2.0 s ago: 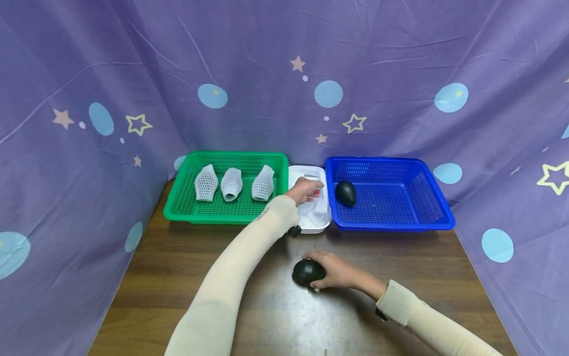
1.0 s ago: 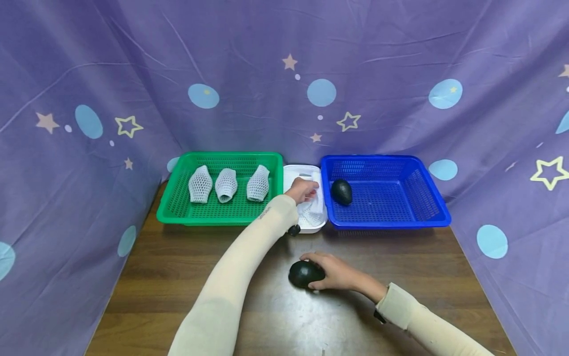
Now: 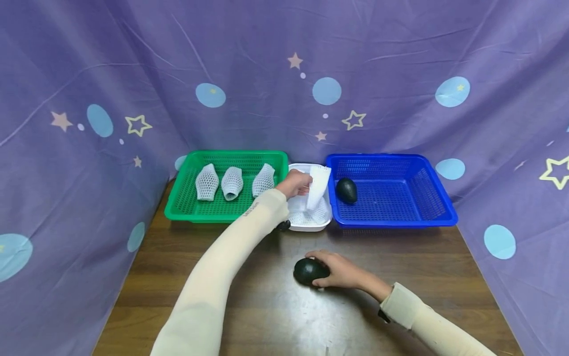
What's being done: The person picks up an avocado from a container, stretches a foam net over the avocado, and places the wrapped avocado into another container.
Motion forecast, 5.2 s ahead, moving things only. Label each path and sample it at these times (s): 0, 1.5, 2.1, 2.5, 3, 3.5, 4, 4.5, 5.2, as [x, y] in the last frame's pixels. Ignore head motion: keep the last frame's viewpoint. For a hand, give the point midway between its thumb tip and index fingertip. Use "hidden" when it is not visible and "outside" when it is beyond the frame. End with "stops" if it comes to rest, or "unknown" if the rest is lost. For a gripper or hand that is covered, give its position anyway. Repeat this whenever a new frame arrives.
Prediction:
white foam net sleeve: [317, 187] [309, 221] [310, 225] [309, 232] [309, 236] [309, 244] [307, 237] [305, 239] [313, 235]
left hand: [301, 181] [295, 213] [296, 219] [297, 230] [298, 237] [298, 244] [288, 237] [293, 236] [299, 241]
right hand: [303, 270] [304, 270] [305, 248] [304, 251] [304, 250] [304, 244] [316, 236] [308, 239] [313, 229]

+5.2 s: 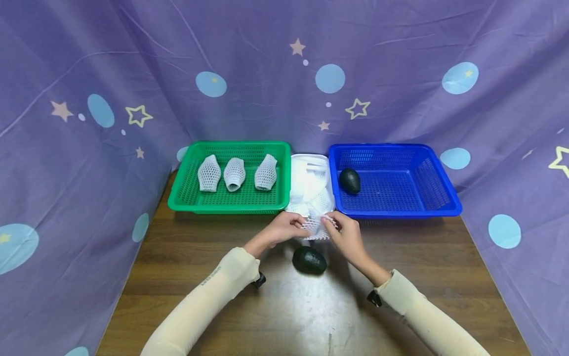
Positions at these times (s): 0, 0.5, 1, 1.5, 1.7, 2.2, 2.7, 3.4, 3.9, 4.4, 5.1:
white foam net sleeve: [316, 225] [308, 228] [309, 234] [305, 228] [306, 229] [308, 235] [289, 233] [290, 238] [291, 236] stops
left hand: [302, 232] [292, 218] [298, 234] [287, 226] [289, 225] [291, 224] [279, 225] [279, 234] [279, 233] [279, 232] [284, 230]
right hand: [316, 220] [308, 230] [309, 227] [311, 229] [310, 231] [310, 233] [291, 240] [296, 243] [299, 248] [299, 258] [300, 258]

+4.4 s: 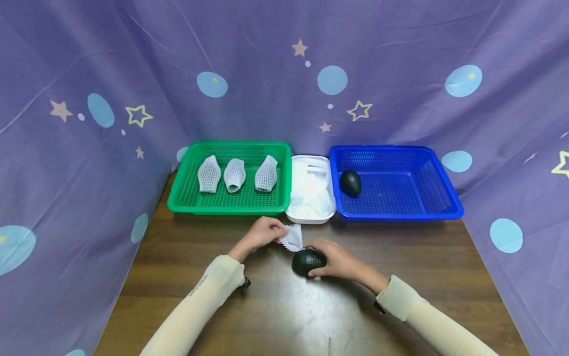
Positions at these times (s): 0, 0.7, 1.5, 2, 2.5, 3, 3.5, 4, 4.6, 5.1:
dark green avocado: [309, 263] [309, 262] [327, 244] [333, 238] [328, 238] [324, 247] [321, 248] stops
white foam net sleeve: [292, 237] [294, 238] [300, 234] [302, 237] [306, 239] [304, 239] [305, 242] [296, 234] stops
left hand: [280, 234] [284, 232] [288, 232] [287, 234] [298, 239] [299, 240] [301, 237] [301, 237] [301, 242] [299, 250]
right hand: [299, 261] [301, 260] [318, 242] [323, 236] [319, 236] [313, 245] [311, 246] stops

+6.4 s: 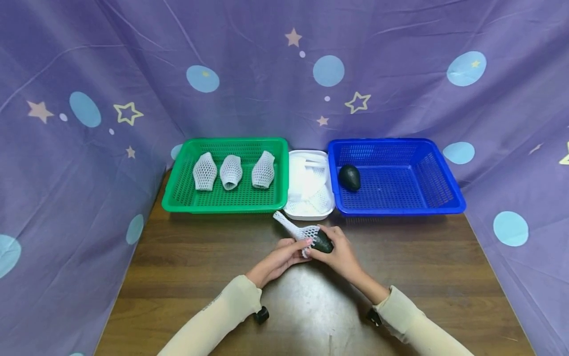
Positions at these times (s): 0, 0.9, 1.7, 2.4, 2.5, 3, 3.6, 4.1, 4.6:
dark green avocado: [317, 240] [310, 242] [308, 242] [306, 241] [305, 241] [303, 240] [302, 237] [301, 230] [301, 234]
left hand: [305, 242] [303, 237] [296, 237] [303, 239] [302, 239] [294, 235] [302, 235] [295, 221] [301, 233]
right hand: [306, 238] [306, 245] [308, 248] [308, 247] [308, 249] [308, 249] [306, 247] [304, 242] [306, 246]

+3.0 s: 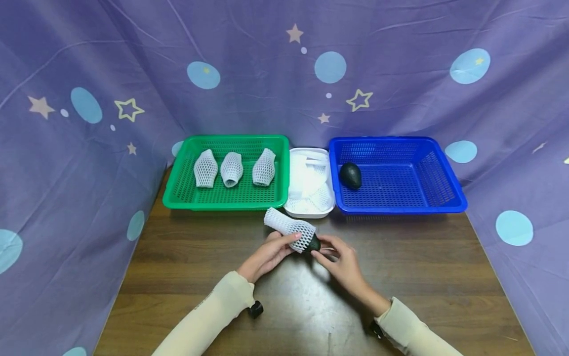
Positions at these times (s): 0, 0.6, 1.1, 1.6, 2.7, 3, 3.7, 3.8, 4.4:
dark green avocado: [303, 237] [302, 234] [301, 227] [301, 232] [304, 226] [303, 220] [291, 197] [291, 196] [288, 192]
white foam net sleeve: [293, 229] [298, 228] [298, 222] [301, 230] [306, 228] [304, 223] [291, 198] [291, 197] [288, 193]
left hand: [294, 233] [302, 232] [295, 219] [301, 230] [309, 234] [302, 225] [283, 199] [282, 198] [276, 195]
right hand: [308, 247] [306, 244] [304, 239] [306, 243] [311, 243] [307, 246] [314, 230] [317, 223] [332, 183]

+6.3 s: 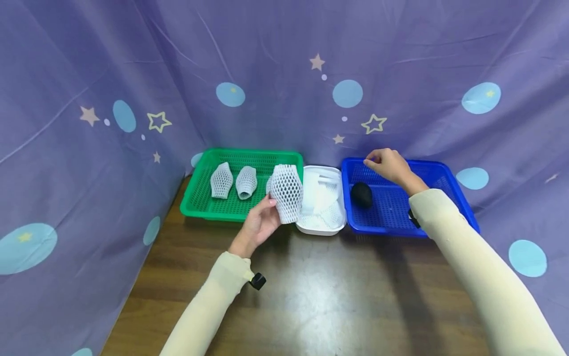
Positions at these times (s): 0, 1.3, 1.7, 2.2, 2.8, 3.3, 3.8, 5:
dark green avocado: [286, 192] [261, 161] [258, 152] [258, 158] [252, 167] [260, 171] [263, 175] [264, 178]
white foam net sleeve: [286, 193] [261, 162] [258, 153] [258, 158] [252, 166] [260, 170] [264, 174] [264, 178]
left hand: [273, 193] [247, 159] [247, 155] [249, 159] [244, 165] [253, 170] [255, 172] [254, 179]
right hand: [359, 162] [358, 175] [358, 178] [360, 180] [362, 181] [358, 181] [358, 182] [354, 192]

